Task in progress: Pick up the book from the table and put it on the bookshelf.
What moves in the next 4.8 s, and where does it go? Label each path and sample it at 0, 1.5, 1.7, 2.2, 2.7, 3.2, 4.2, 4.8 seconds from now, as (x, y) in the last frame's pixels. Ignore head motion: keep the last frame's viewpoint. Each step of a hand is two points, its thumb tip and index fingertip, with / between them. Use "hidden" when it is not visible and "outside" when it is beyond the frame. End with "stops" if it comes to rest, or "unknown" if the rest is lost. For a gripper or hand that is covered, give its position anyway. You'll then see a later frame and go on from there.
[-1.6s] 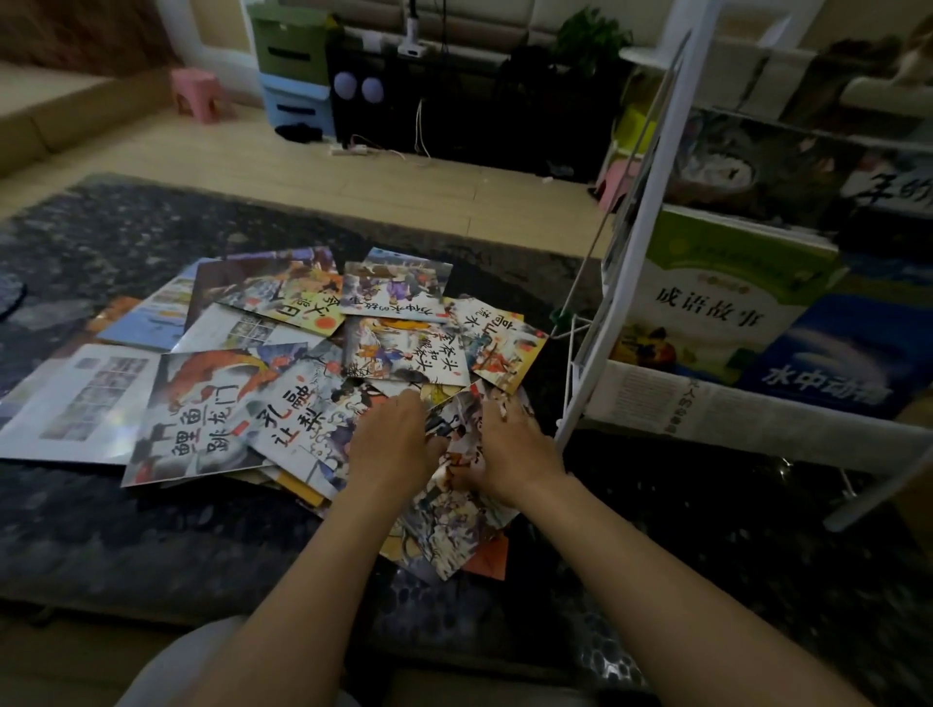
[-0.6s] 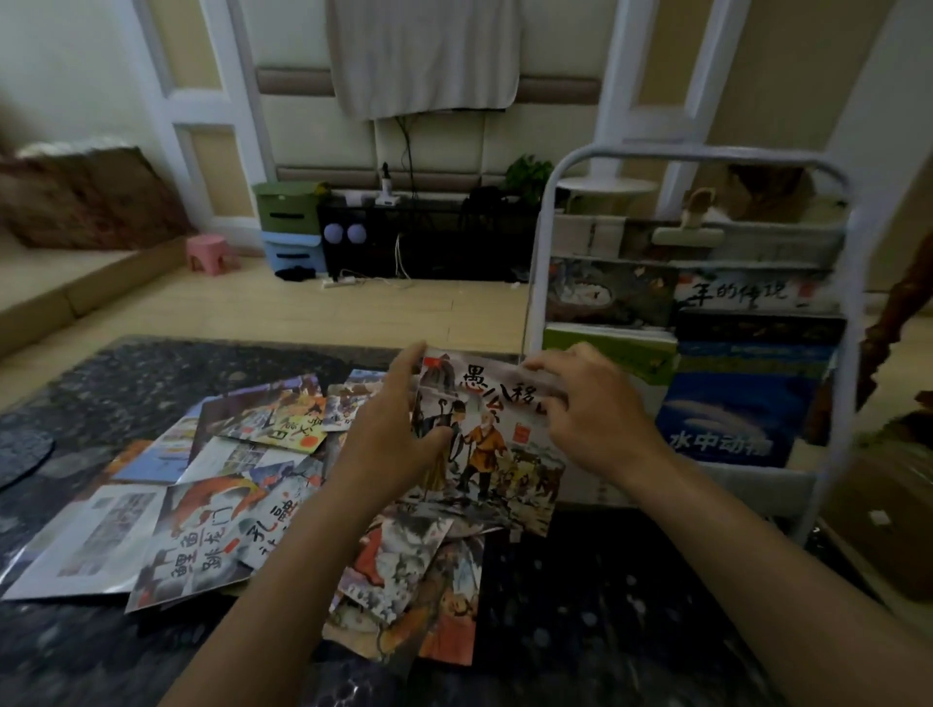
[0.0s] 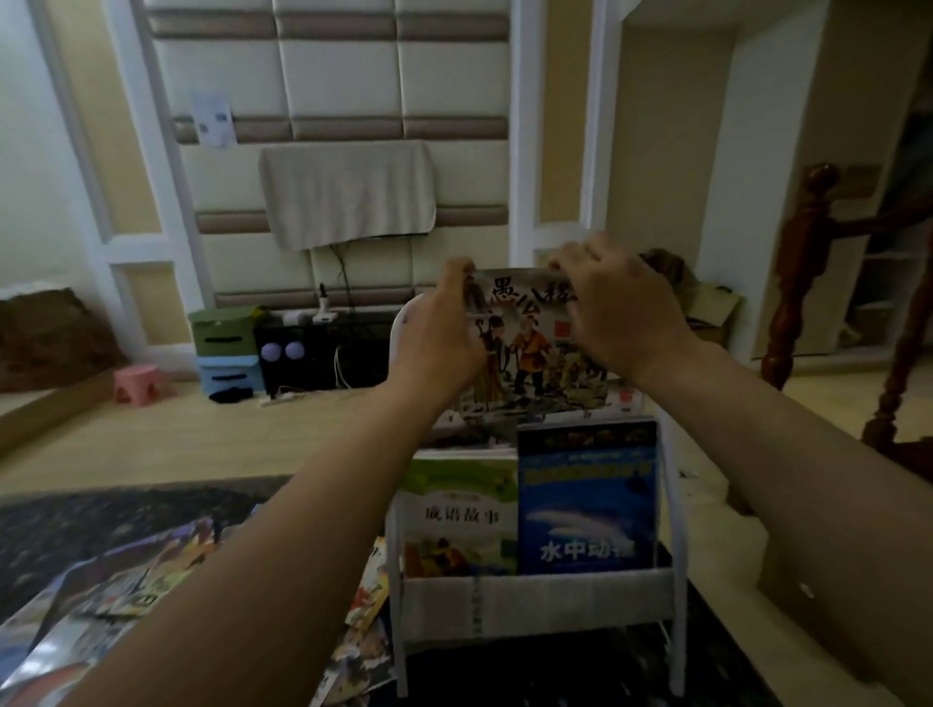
picture book with old man cover (愚公移山): (534, 347) (556, 408) (556, 407) (561, 408) (592, 401) stops
left hand: (484, 331)/(474, 267) (520, 419)/(517, 374) (524, 418)/(516, 380) (522, 421)/(516, 386) (454, 413)/(455, 385) (242, 523)/(246, 490) (196, 657)/(197, 628) (186, 638)/(181, 631)
right hand: (583, 294)/(563, 268) (615, 396)/(604, 386) (615, 396)/(604, 387) (609, 395)/(599, 383) (523, 392)/(514, 377) (308, 481)/(305, 470) (251, 659)/(257, 615) (250, 656)/(247, 644)

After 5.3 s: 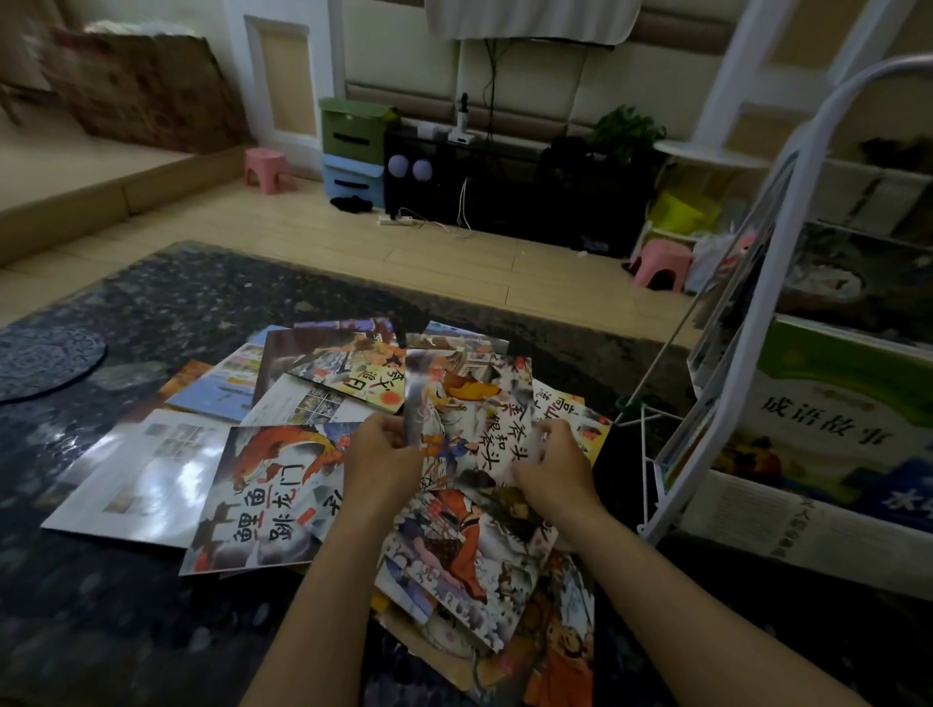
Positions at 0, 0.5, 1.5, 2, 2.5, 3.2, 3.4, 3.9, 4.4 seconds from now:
golden axe and silver axe picture book (金斧头和银斧头): (468, 418) (494, 391) outside (877, 275) (834, 297) (857, 282) (899, 285) stops
left hand: (415, 437)/(415, 433) (428, 416)/(404, 393) outside (845, 216)/(869, 176) (741, 290)/(769, 255) (805, 289)/(839, 218) (686, 322)/(689, 264) (472, 472)/(465, 427) (446, 479)/(434, 443)
right hand: (521, 464)/(531, 425) (584, 391)/(561, 335) outside outside outside outside/(929, 224) (800, 247)/(783, 237) (538, 427)/(528, 406) (467, 502)/(491, 469)

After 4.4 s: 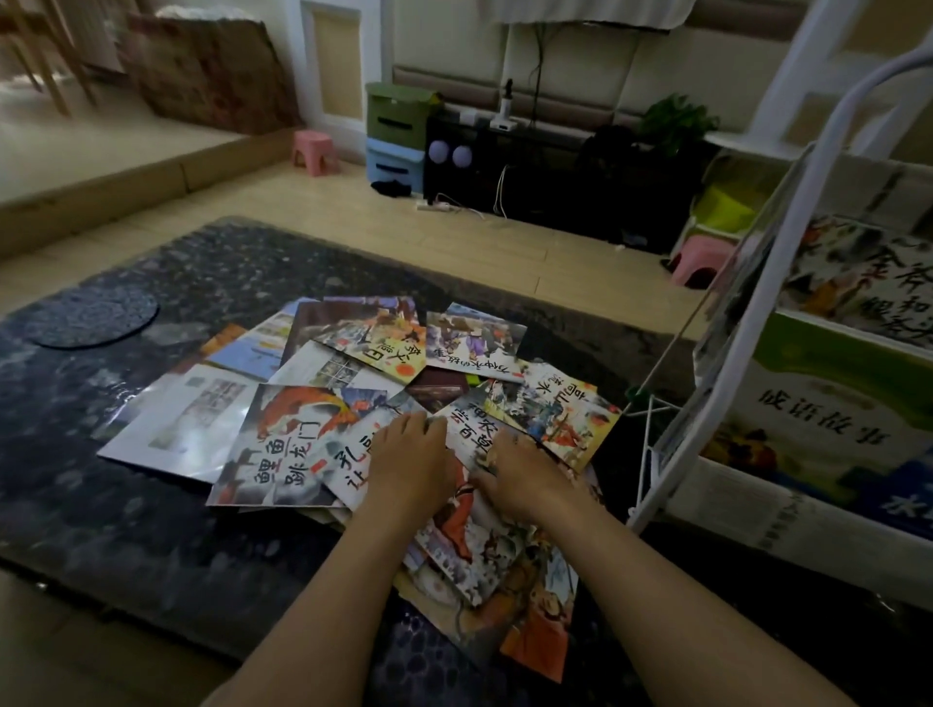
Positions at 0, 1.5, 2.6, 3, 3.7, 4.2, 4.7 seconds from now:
dark picture book with yellow figure (神农尝百草): (475, 440) (482, 439) (586, 373) outside outside outside outside
left hand: (448, 447)/(440, 413) (436, 421)/(431, 397) (575, 365)/(561, 343) outside outside outside outside
right hand: (467, 471)/(494, 444) (468, 467)/(486, 448) (755, 390)/(776, 258) outside outside outside outside

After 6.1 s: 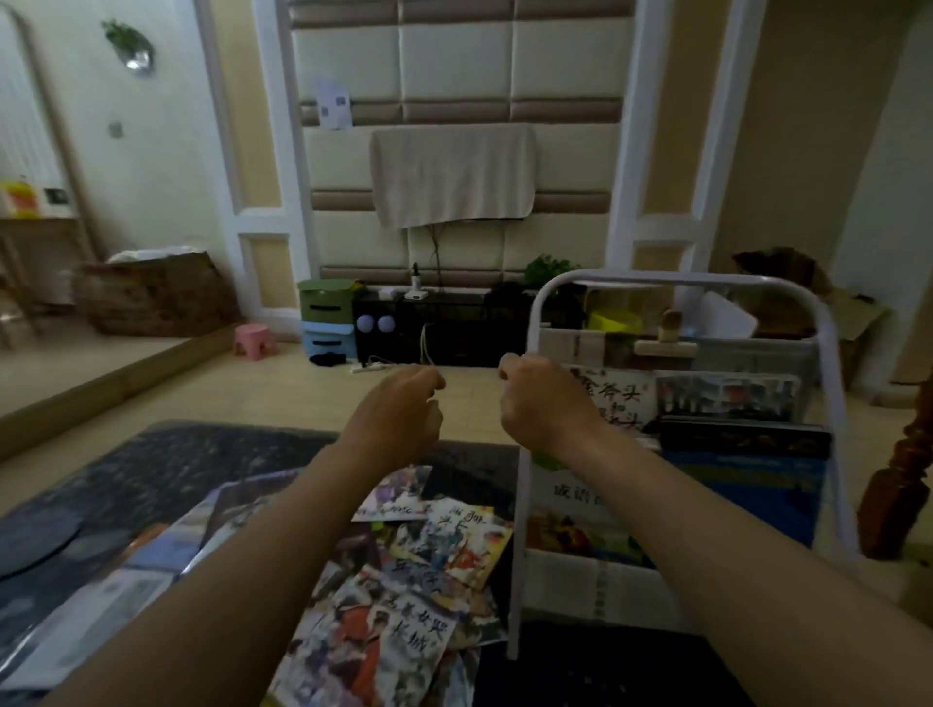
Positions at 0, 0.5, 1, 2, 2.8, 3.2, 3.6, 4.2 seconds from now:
picture book with red-robed woman (孟姜女哭长城): (372, 641) (372, 641) (372, 641) (375, 656) (361, 620) (401, 550) (511, 383) (612, 376)
left hand: (434, 400)/(442, 381) (316, 548)/(317, 537) (339, 604)/(343, 576) (358, 594)/(354, 582) (351, 563)/(345, 537) (375, 501)/(366, 448) (478, 351)/(462, 290) (555, 341)/(554, 315)
right hand: (509, 383)/(502, 380) (377, 545)/(382, 511) (366, 681)/(395, 574) (377, 670)/(401, 565) (404, 592)/(402, 540) (438, 501)/(421, 451) (562, 335)/(545, 302) (656, 324)/(641, 319)

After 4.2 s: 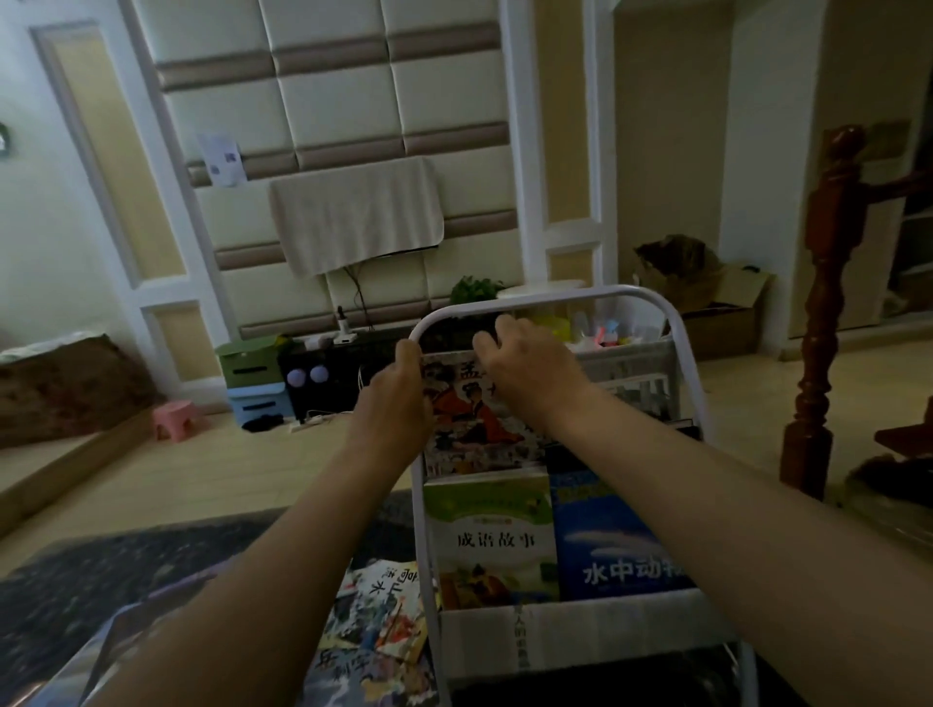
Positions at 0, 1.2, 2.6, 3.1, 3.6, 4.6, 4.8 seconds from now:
picture book with red-robed woman (孟姜女哭长城): (478, 415) (466, 443) (455, 441) stops
left hand: (423, 387)/(416, 362) (435, 446)/(429, 414) outside (224, 700)/(186, 688) (183, 693)/(196, 666) (209, 700)/(217, 662) (200, 688)/(211, 649)
right hand: (509, 355)/(500, 351) (501, 425)/(499, 417) outside/(276, 682) outside/(282, 680) outside/(290, 669) outside/(282, 610) outside/(272, 614)

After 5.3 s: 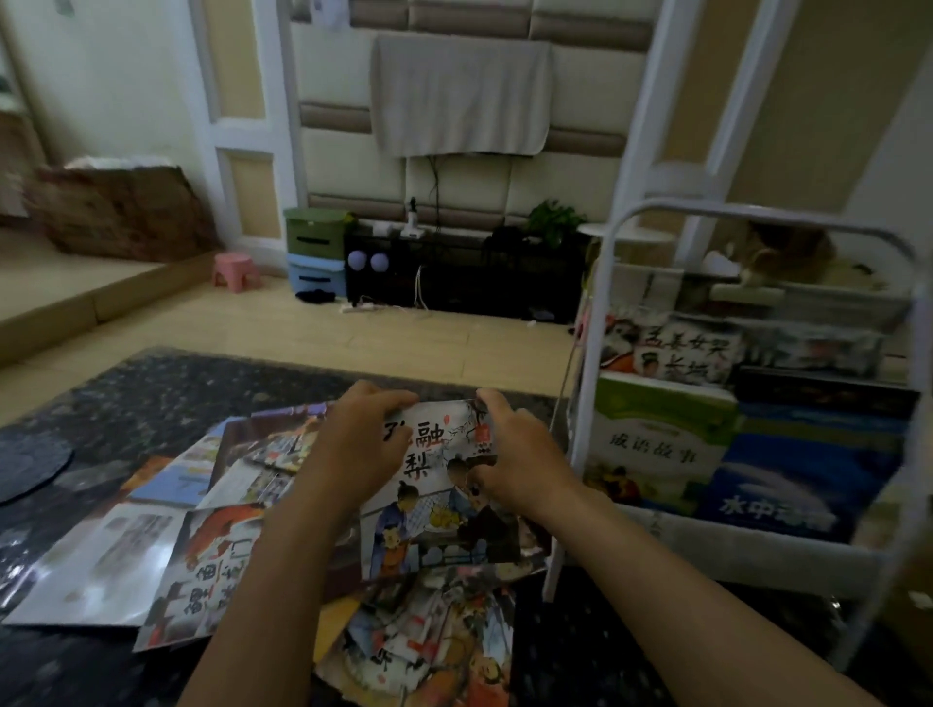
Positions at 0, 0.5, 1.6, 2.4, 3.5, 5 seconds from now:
pale picture book with pear-sharing scene (孔融让梨): (437, 488) (734, 347) (801, 341) (780, 354) (780, 353) hidden
left hand: (412, 417)/(413, 378) (662, 284)/(693, 222) (746, 331)/(755, 300) (718, 356)/(705, 324) (728, 345)/(717, 307) (304, 555)/(286, 523)
right hand: (474, 466)/(484, 381) (733, 334)/(769, 239) (855, 338)/(850, 316) (818, 347)/(799, 321) (814, 342)/(807, 308) (330, 570)/(343, 537)

